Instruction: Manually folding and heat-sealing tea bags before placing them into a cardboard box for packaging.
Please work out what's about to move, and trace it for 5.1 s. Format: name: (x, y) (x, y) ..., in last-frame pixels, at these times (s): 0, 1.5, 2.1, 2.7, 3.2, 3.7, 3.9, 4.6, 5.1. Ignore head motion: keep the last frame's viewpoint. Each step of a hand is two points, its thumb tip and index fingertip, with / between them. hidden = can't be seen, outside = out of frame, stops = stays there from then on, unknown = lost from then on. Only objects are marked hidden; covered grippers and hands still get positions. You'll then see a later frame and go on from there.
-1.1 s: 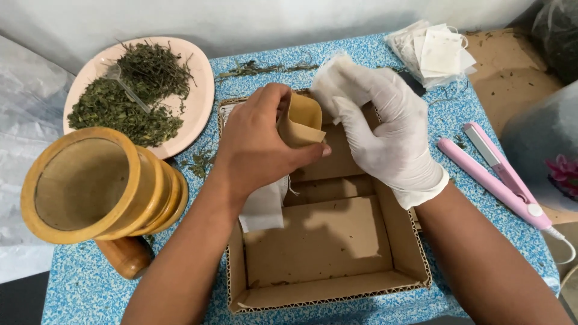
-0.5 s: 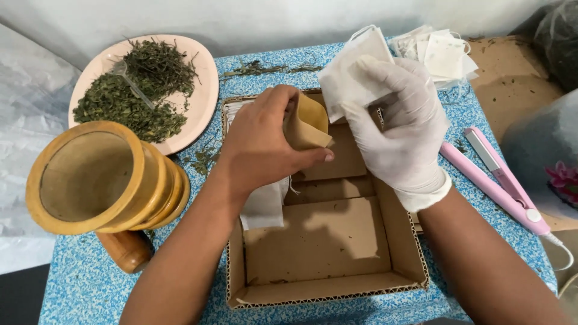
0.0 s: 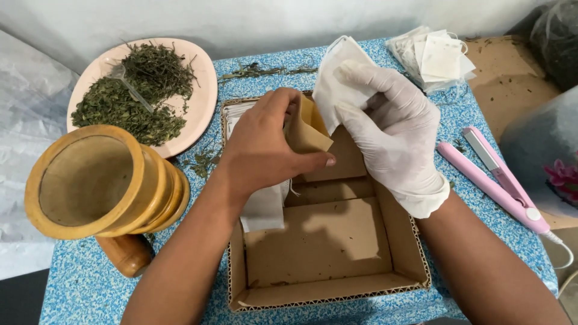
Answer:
white tea bags with string: (341, 78) (332, 85) (330, 80) (331, 82) (325, 91) (321, 98) (321, 98) (321, 97) (318, 103)
left hand: (333, 161)/(307, 113) (334, 163)/(311, 103) (338, 162)/(310, 98) (342, 159)/(308, 98) (339, 156)/(306, 99) (341, 158)/(303, 94) (341, 156)/(303, 97) stops
right hand: (341, 107)/(350, 74) (339, 104)/(328, 65) (336, 108)/(346, 72) (339, 112)/(349, 76) (334, 113)/(349, 69) (337, 114)/(354, 64) (337, 115)/(356, 64) (341, 118)/(357, 65) (335, 124)/(353, 65)

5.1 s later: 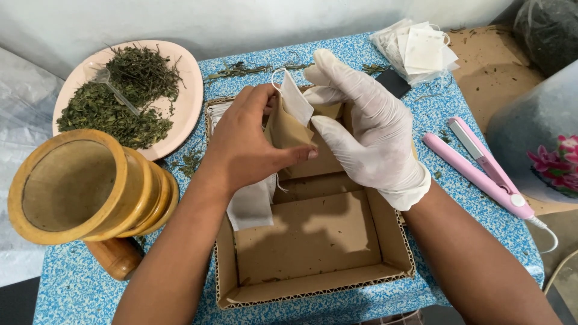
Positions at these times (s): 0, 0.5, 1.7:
left hand: (321, 151)/(287, 97) (321, 151)/(288, 99) (310, 153)/(289, 99)
right hand: (315, 119)/(327, 59) (317, 120)/(324, 59) (292, 150)/(287, 84)

